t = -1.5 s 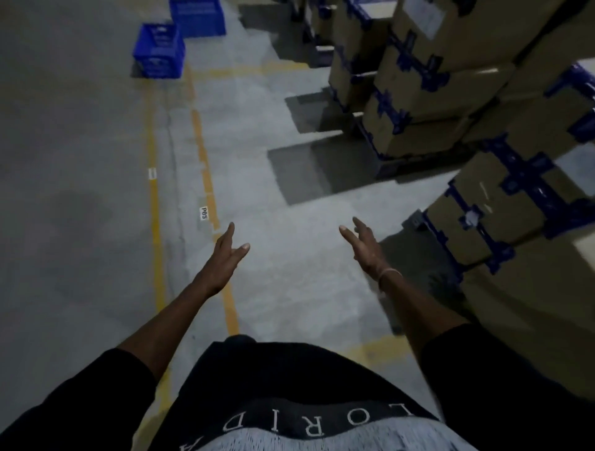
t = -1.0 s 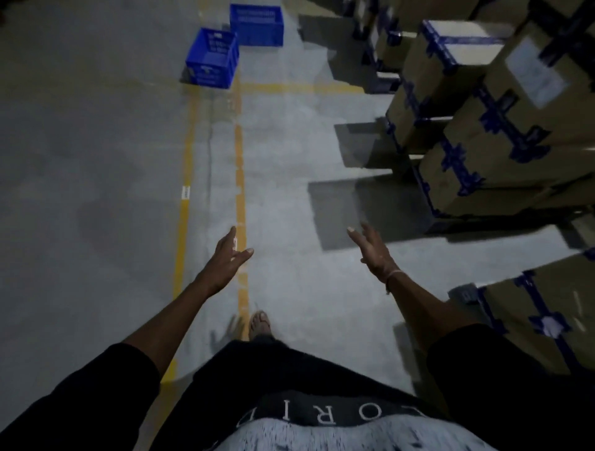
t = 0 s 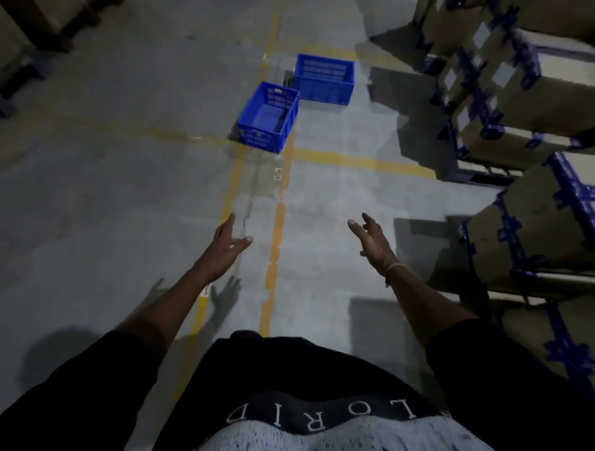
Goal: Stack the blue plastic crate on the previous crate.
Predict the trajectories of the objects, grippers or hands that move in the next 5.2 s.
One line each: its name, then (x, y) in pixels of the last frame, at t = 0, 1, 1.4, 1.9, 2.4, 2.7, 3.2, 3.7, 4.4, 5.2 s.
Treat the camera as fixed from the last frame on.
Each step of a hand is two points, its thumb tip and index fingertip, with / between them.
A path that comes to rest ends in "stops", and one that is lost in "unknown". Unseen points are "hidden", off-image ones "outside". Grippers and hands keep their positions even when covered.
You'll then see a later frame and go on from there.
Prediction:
blue plastic crate with lattice bottom: (324, 79) (324, 79) (324, 79) (324, 79) (324, 79) (324, 79) (325, 78) (331, 62) (349, 7) (375, 14)
left hand: (251, 237)/(232, 214) (269, 60)/(261, 52) (303, 18)/(294, 12) outside (316, 15)/(312, 10) (309, 50)/(304, 47) (304, 71)/(299, 65) (305, 49)/(303, 45) outside outside
right hand: (350, 221)/(362, 215) (330, 56)/(343, 72) (358, 13)/(367, 28) outside (350, 8)/(356, 24) (346, 45)/(352, 53) (345, 67)/(352, 72) (356, 60)/(362, 57) (383, 8)/(389, 1) (406, 21)/(419, 17)

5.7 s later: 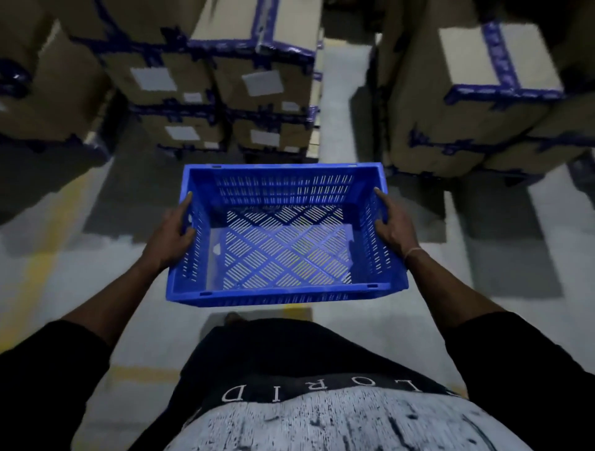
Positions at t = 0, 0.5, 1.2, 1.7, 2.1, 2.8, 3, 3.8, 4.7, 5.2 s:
blue plastic crate with lattice bottom: (286, 234) (370, 205) (497, 231) outside outside outside outside outside outside outside
left hand: (195, 228)/(191, 193) (311, 147)/(322, 123) (488, 152)/(506, 137) outside outside outside outside outside outside outside
right hand: (377, 224)/(376, 192) (456, 233)/(478, 212) (573, 285)/outside outside outside outside outside outside outside outside

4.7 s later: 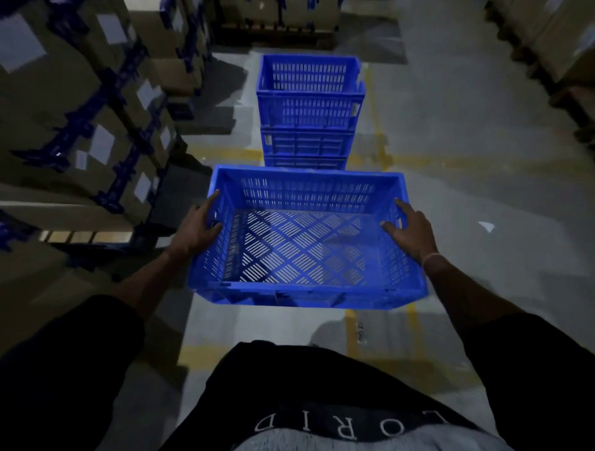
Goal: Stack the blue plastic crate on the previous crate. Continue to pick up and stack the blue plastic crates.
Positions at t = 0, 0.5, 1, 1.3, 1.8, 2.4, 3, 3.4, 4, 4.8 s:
blue plastic crate with lattice bottom: (308, 237) (317, 138) (313, 59) (314, 43) (315, 26) (314, 25) (315, 25) (314, 22) (314, 23) (322, 19)
left hand: (224, 225)/(217, 191) (247, 132)/(242, 108) (252, 52)/(247, 29) (254, 44)/(253, 18) (262, 25)/(262, 7) (259, 33)/(257, 11) (268, 43)/(258, 17) (268, 44)/(257, 17) (276, 34)/(261, 24) (236, 49)/(215, 41)
right hand: (383, 225)/(396, 202) (384, 138)/(390, 116) (379, 66)/(379, 46) (371, 46)/(376, 29) (367, 29)/(371, 16) (366, 29)/(371, 15) (358, 42)/(370, 18) (347, 36)/(368, 22) (346, 38)/(368, 23) (291, 7)/outside

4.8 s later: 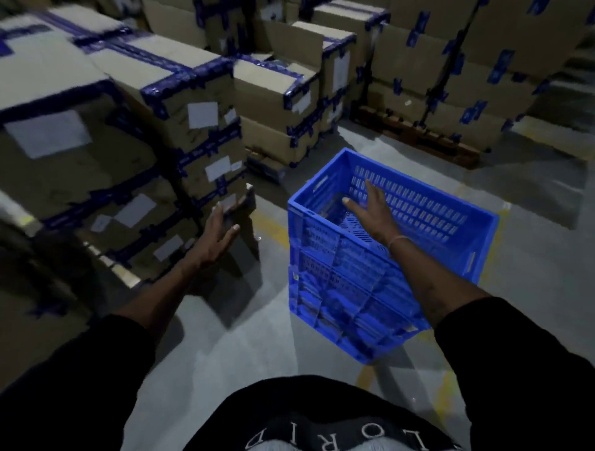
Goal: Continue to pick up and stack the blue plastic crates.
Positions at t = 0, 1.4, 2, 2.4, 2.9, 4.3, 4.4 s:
left hand: (237, 227)/(223, 204) outside unknown
right hand: (344, 200)/(367, 182) outside outside unknown

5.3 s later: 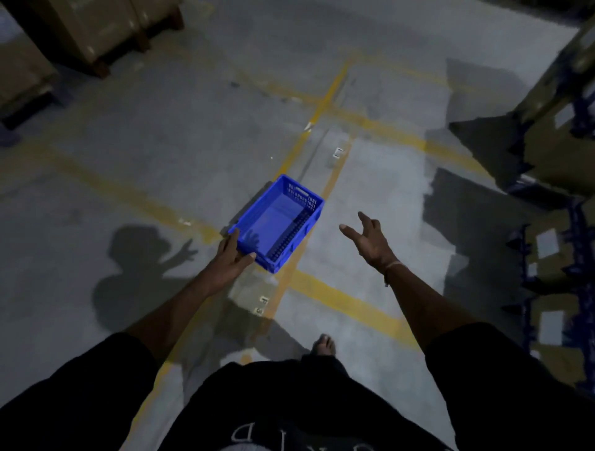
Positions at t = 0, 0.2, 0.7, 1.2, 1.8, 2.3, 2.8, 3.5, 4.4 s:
blue plastic crate with solid bottom: (276, 223) (276, 223) (276, 223) (276, 223) (279, 224) (277, 201) (281, 150) (337, 119) (391, 144)
left hand: (254, 254)/(237, 227) (276, 229)/(253, 208) (267, 204)/(248, 197) (264, 220)/(247, 214) (255, 238)/(241, 237) (238, 221)/(225, 205) (229, 147)/(218, 136) (280, 82)/(280, 79) (389, 76)/(409, 74)
right hand: (341, 224)/(360, 214) (345, 192)/(358, 181) (312, 165)/(321, 159) (297, 185)/(302, 178) (298, 198)/(296, 186) (312, 173)/(306, 162) (336, 128)/(333, 117) (405, 117)/(408, 105) (416, 184)/(435, 184)

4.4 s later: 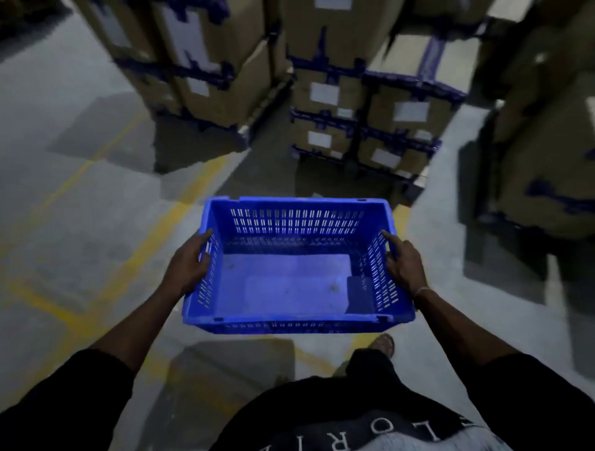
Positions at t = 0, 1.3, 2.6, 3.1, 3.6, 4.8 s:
blue plastic crate with solid bottom: (297, 265) outside outside outside outside hidden
left hand: (204, 258)/(208, 232) (580, 232)/outside outside outside outside unknown
right hand: (388, 254)/(386, 234) outside outside outside outside unknown

